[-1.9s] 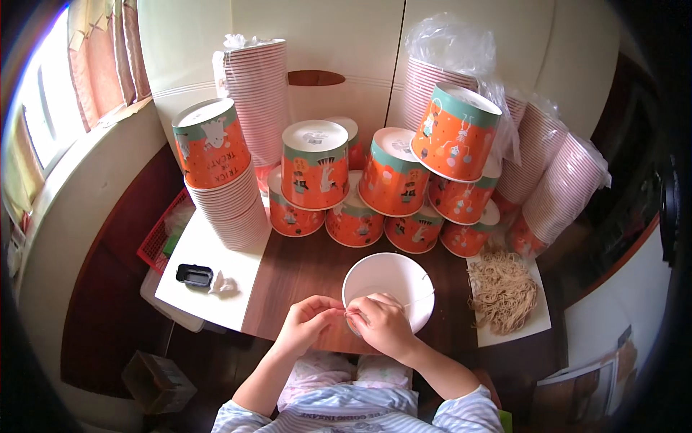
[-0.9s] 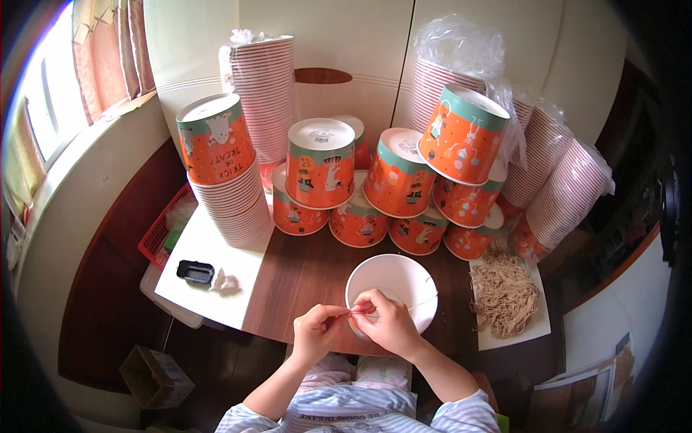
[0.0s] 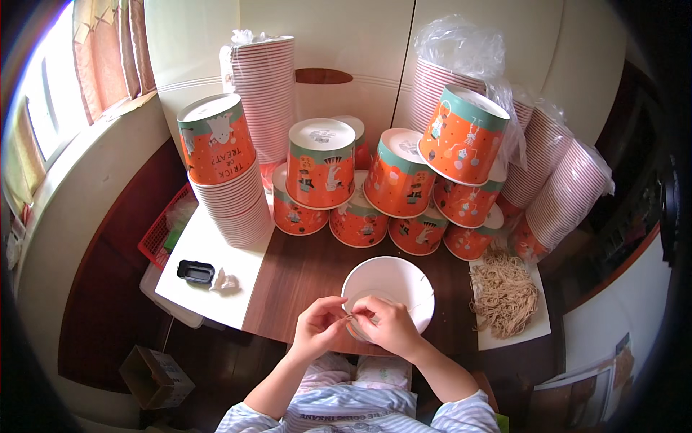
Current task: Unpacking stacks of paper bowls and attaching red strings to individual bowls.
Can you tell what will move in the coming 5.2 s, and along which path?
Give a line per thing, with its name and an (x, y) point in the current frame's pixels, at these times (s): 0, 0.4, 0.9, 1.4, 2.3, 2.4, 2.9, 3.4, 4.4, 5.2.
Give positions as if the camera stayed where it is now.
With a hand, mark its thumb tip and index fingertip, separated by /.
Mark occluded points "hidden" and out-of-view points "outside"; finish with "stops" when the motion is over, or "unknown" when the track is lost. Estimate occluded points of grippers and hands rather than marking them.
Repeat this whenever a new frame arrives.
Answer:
piece of tan twine: (349, 315) (348, 313) (348, 318) (350, 317) (353, 317) (353, 317) (351, 318) (353, 331) (355, 346) (379, 344)
left hand: (345, 320)/(344, 300) (343, 318)/(342, 298) (336, 320)/(340, 305) (345, 320)/(343, 318) (349, 319)/(347, 320) (349, 319)/(347, 319) (342, 313)/(340, 314) (342, 326)/(342, 322) (353, 352)/(355, 351) (375, 345)/(378, 344)
right hand: (357, 315)/(359, 309) (357, 323)/(354, 312) (355, 317)/(355, 313) (358, 316)/(356, 313) (360, 318)/(359, 316) (360, 318)/(359, 315) (363, 320)/(361, 317) (359, 341)/(360, 330) (363, 364)/(363, 363) (375, 359)/(382, 346)

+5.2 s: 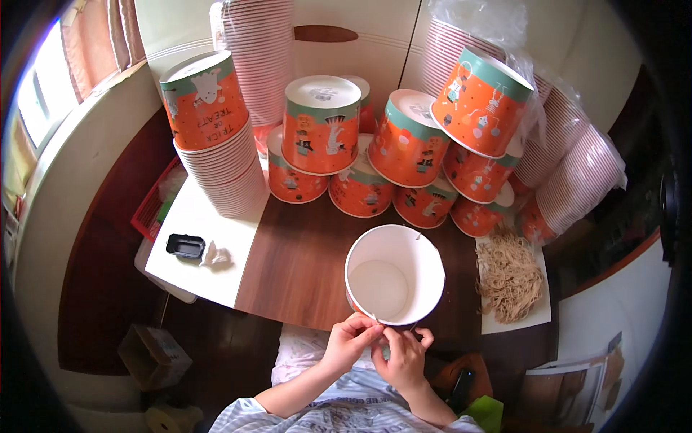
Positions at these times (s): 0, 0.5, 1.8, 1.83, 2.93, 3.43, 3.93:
orange Halloween paper bowl: (395, 276) (393, 276) (403, 265) (402, 265) (293, 290) (273, 241) (260, 240)
piece of tan twine: (381, 326) (368, 328) (376, 322) (375, 323) hidden (295, 292) (303, 279)
left hand: (377, 328)/(380, 326) (360, 320)/(364, 319) (374, 301)/(375, 303) (373, 301)/(374, 302) (255, 248)/(262, 249) (230, 237)/(235, 234) (254, 245)/(240, 235)
right hand: (377, 342)/(384, 330) (376, 340)/(376, 344) (383, 335)/(384, 337) (383, 335)/(384, 335) (351, 259)/(327, 262) (315, 264)/(317, 248) (292, 303)/(289, 278)

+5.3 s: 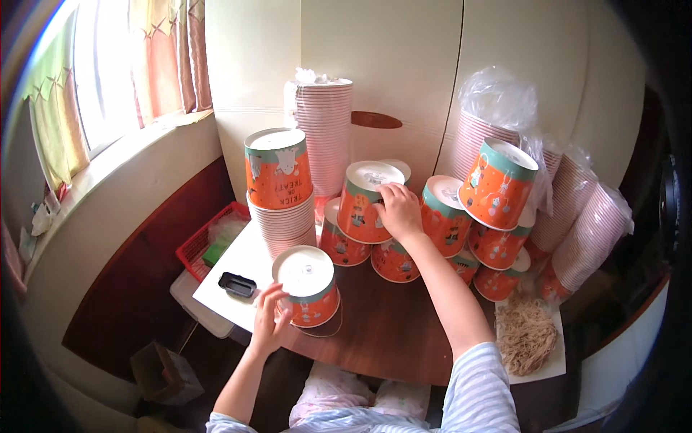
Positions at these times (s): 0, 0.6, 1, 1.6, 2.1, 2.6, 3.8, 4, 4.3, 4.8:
orange Halloween paper bowl: (370, 202) (402, 316) (391, 352) (405, 356) (371, 383) (372, 412) (379, 413) (380, 414) (379, 414) (376, 393)
left hand: (290, 310)/(286, 295) (347, 346)/(341, 299) (352, 324)/(353, 317) (360, 332)/(365, 332) (358, 339)/(360, 336) (367, 372)/(370, 369) (373, 380)/(373, 372) (376, 379)/(371, 374) (365, 380)/(368, 375) (361, 347)/(355, 342)
right hand: (377, 203)/(380, 187) (448, 290)/(435, 291) (449, 346)/(442, 349) (466, 351)/(438, 336) (461, 363)/(431, 343) (386, 382)/(384, 371) (381, 383)/(381, 381) (384, 384)/(382, 380) (389, 374)/(392, 372) (442, 345)/(446, 345)

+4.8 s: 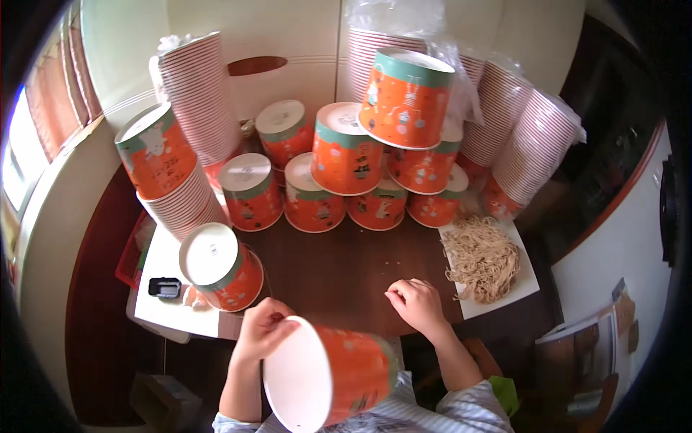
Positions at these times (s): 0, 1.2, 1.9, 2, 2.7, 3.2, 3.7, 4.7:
orange Halloween paper bowl: (327, 373) (351, 305) (353, 315) (353, 315) (353, 315) (353, 315) (353, 315) (352, 307)
piece of tan twine: hidden hidden (333, 269) (330, 270) (407, 279) (374, 257) (346, 293) (319, 288)
left hand: (296, 322)/(288, 318) (302, 295)/(300, 289) (336, 293)/(331, 269) (340, 291)/(337, 275) (302, 289)/(302, 284) (356, 302)/(360, 290) (327, 293)/(331, 309) (300, 298)/(308, 288)
right hand: (391, 294)/(396, 293) (433, 253)/(435, 253) (341, 268)/(337, 267) (336, 272)/(331, 272) (426, 236)/(423, 235) (385, 255)/(384, 254) (337, 308)/(322, 277) (323, 288)/(325, 284)

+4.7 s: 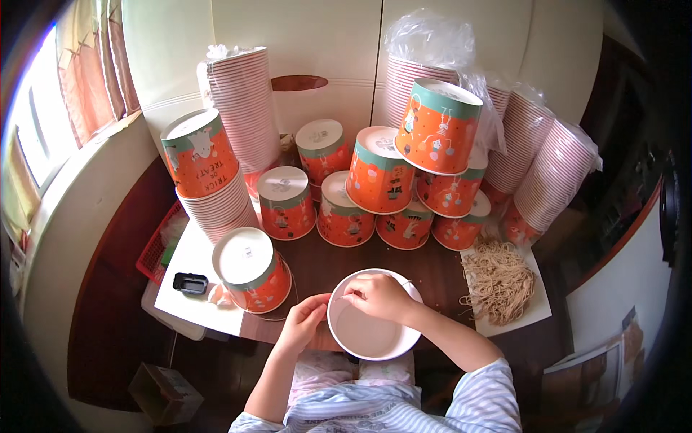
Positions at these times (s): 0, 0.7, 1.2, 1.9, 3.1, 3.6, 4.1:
piece of tan twine: (344, 297) (342, 301) (345, 311) (348, 297) (339, 305) stops
left hand: (324, 305)/(333, 296) (328, 307)/(333, 298) (332, 316)/(333, 311) (339, 301)/(345, 293) (336, 310)/(332, 305) (328, 307)/(322, 300) (325, 312)/(326, 304)
right hand: (348, 297)/(350, 294) (348, 302)/(351, 300) (356, 305)/(351, 302) (363, 310)/(354, 303) (341, 317)/(342, 307) (343, 309)/(348, 307) (344, 310)/(347, 306)

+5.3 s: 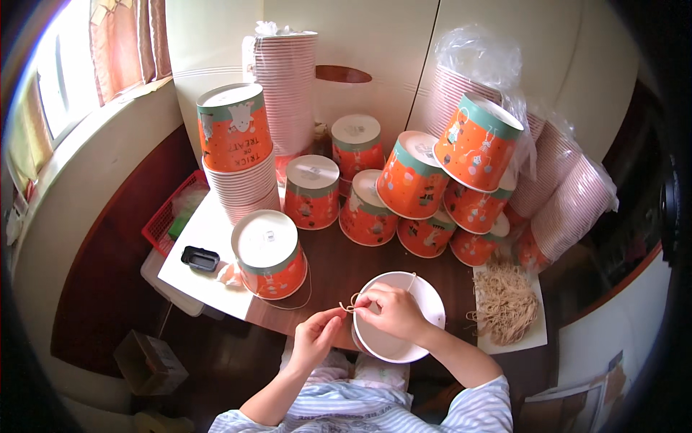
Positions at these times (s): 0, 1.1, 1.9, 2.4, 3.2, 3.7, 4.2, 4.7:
piece of tan twine: (349, 306) (353, 304) (354, 305) (353, 305) (355, 305) (354, 306) (357, 310) (344, 338)
left hand: (338, 319)/(342, 310) (344, 309)/(342, 295) (347, 313)/(349, 298) (347, 304)/(343, 303) (351, 307)/(351, 307) (344, 302)/(342, 303) (348, 305)/(345, 305) (328, 335)/(331, 335)
right hand: (360, 309)/(361, 304) (361, 307)/(361, 301) (362, 303)/(362, 300) (362, 304)/(359, 302) (363, 304)/(362, 300) (365, 304)/(367, 302) (367, 314)/(370, 311) (328, 391)/(319, 385)

